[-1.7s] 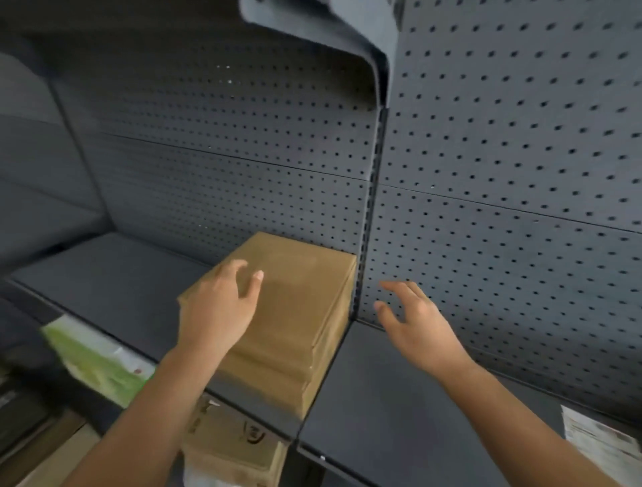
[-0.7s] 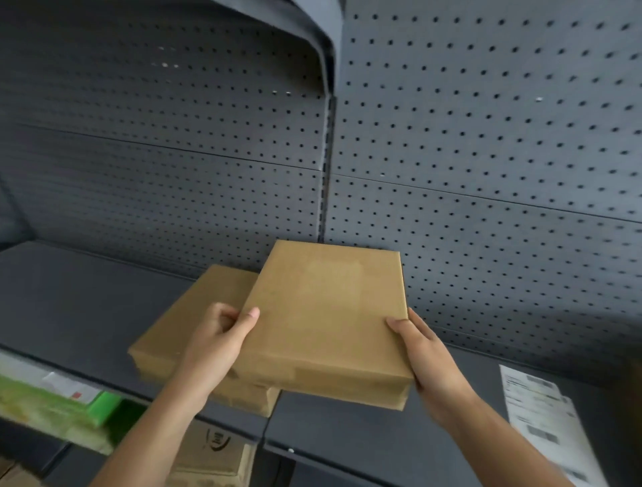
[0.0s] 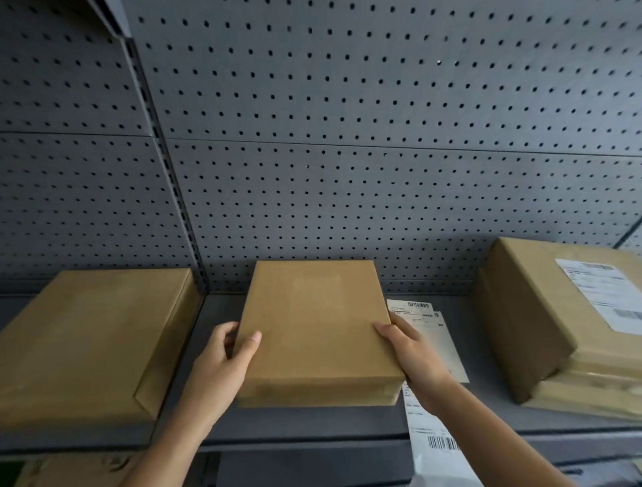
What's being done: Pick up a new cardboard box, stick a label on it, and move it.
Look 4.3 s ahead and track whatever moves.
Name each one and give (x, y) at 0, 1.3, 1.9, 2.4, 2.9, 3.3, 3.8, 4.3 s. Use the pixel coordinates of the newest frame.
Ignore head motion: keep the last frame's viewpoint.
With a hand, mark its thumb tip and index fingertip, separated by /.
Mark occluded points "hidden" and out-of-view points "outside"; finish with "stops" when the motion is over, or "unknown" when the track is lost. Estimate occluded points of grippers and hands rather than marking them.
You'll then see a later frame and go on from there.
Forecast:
white shipping label: (433, 422) (439, 415) (446, 368) (446, 338) (440, 350) (437, 354) (432, 349) (435, 355)
white label backing strip: (436, 402) (440, 428) (448, 419) (451, 406) (442, 400) (441, 408) stops
left hand: (256, 329)/(245, 324) (379, 314)/(380, 302) (403, 321)/(406, 328) (404, 295)/(415, 319) (407, 312)/(411, 314) (407, 313)/(416, 317) (402, 303)/(405, 315) (406, 305)/(408, 313)
right hand: (375, 324)/(372, 313) (426, 404)/(429, 355) (438, 350)/(439, 327) (438, 333)/(442, 304) (438, 322)/(435, 306) (421, 317)/(413, 306) (421, 314)/(410, 305) (416, 321)/(413, 309)

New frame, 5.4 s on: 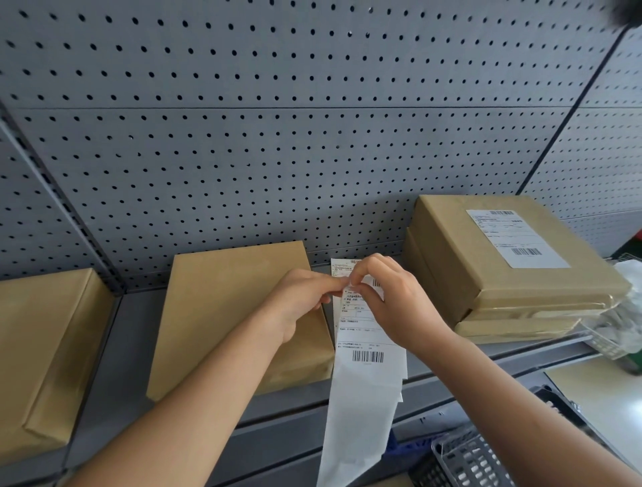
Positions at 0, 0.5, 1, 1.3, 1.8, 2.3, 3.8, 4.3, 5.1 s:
white shipping label: (367, 327) (350, 301) (372, 278) (394, 291) (419, 324) (360, 305) (246, 302) (248, 307) (245, 308)
white label backing strip: (365, 387) (326, 368) (346, 353) (343, 360) (351, 381) (371, 335) stops
left hand: (350, 276)/(347, 288) (345, 289)/(342, 300) (331, 299)/(327, 297) (329, 291)/(327, 299) (343, 294)/(336, 301) (330, 272)/(338, 291) (215, 287)/(215, 285) (219, 291)/(208, 280) (233, 290)/(228, 262)
right hand: (358, 286)/(356, 284) (380, 267)/(378, 266) (379, 243)/(383, 242) (386, 256)/(386, 248) (413, 238)/(409, 229) (340, 257)/(338, 249) (265, 276)/(266, 268) (266, 280)/(271, 265) (253, 293)/(256, 265)

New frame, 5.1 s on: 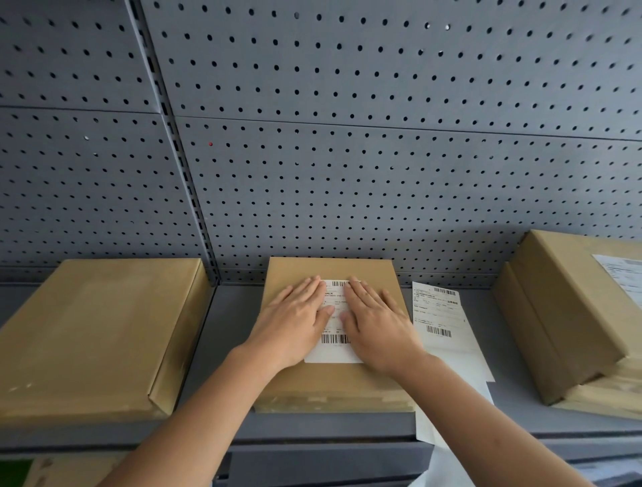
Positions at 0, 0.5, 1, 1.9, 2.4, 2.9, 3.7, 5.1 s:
brown cardboard box: (334, 332) (334, 332) (334, 332) (334, 332) (338, 340) (446, 276) outside hidden
white shipping label: (335, 321) (336, 320) (336, 324) (336, 324) (341, 324) (460, 256) outside hidden
left hand: (328, 303)/(322, 273) (330, 328)/(331, 294) (305, 337)/(299, 300) (277, 358)/(252, 316) (283, 345)/(285, 329) (378, 281)/(386, 263) outside (64, 289)/(47, 280)
right hand: (346, 308)/(348, 279) (351, 328)/(346, 295) (368, 344)/(373, 308) (413, 372)/(421, 331) (399, 350)/(404, 324) (539, 284)/(541, 252) outside (271, 262)/(269, 237)

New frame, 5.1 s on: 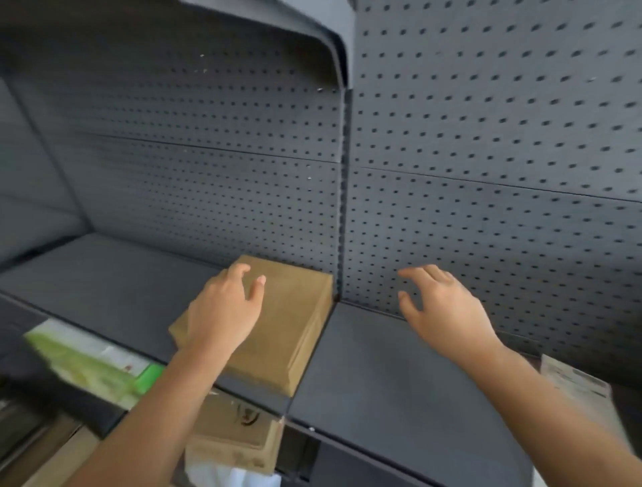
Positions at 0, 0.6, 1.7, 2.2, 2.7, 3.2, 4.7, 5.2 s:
brown cardboard box: (263, 321) (253, 316) (456, 373) (461, 379) stops
white shipping label: (580, 392) (580, 392) (580, 392) (580, 392) (580, 392) (580, 392) (601, 406) (609, 428)
white label backing strip: (587, 417) (587, 417) (587, 417) (587, 417) outside outside outside outside
left hand: (260, 274)/(248, 266) (202, 303)/(200, 306) (399, 350)/(382, 353) (402, 365)/(377, 353) (507, 371)/(495, 342) (581, 408)/(591, 408) (594, 396)/(602, 393) (591, 371)/(608, 386)
right hand: (402, 291)/(403, 269) (287, 322)/(312, 301) (520, 379)/(522, 366) (526, 382)/(529, 367) (587, 473)/(596, 431) (639, 471)/(620, 436) outside outside/(629, 377)

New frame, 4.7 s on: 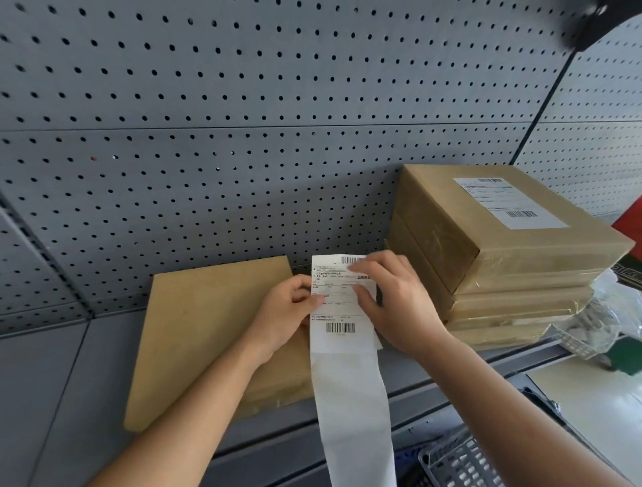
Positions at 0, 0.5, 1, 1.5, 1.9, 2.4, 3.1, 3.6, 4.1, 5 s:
white shipping label: (342, 296) (349, 310) (349, 318) (347, 322) (349, 326) (353, 321) (334, 302) (359, 295) (348, 289) (341, 275)
white label backing strip: (348, 377) (351, 377) (356, 384) (360, 385) (358, 387) (350, 391) (324, 378) (344, 378) (332, 377) (354, 366)
left hand: (324, 297)/(328, 291) (315, 280)/(329, 285) (321, 281)/(323, 291) (318, 282)/(319, 293) (318, 282)/(322, 293) (334, 279)/(341, 296) (325, 294)/(327, 305) (340, 278)/(341, 298) (321, 314)/(324, 315) (319, 289)/(323, 295)
right hand: (356, 286)/(353, 266) (348, 279)/(337, 271) (334, 289)/(325, 279) (327, 285)/(321, 284) (335, 284)/(329, 286) (352, 280)/(348, 279) (366, 263)/(361, 264) (378, 253)/(374, 252) (372, 250)/(368, 248) (368, 224)/(360, 221)

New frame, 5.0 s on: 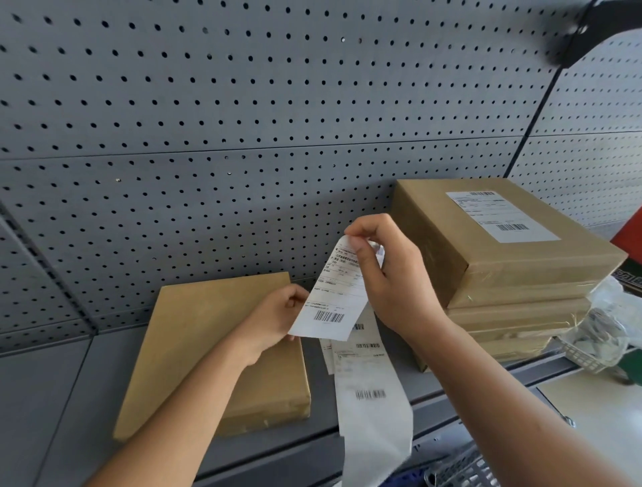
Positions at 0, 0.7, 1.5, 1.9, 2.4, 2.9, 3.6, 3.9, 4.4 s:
white shipping label: (336, 289) (257, 311) (218, 326) (224, 328) (224, 333) (221, 336) (223, 333) (215, 335) (213, 338)
left hand: (313, 304)/(317, 309) (235, 299)/(240, 305) (192, 321)/(196, 320) (198, 324)/(196, 325) (202, 328)/(189, 319) (212, 318)/(213, 289) (197, 326)/(194, 295) (205, 354)/(209, 318) (177, 370)/(174, 330)
right hand: (356, 241)/(348, 238) (271, 259)/(261, 227) (245, 314)/(249, 299) (248, 317)/(255, 295) (249, 321)/(252, 298) (226, 322)/(226, 300) (245, 317)/(251, 290) (213, 355)/(218, 323) (246, 357)/(257, 320)

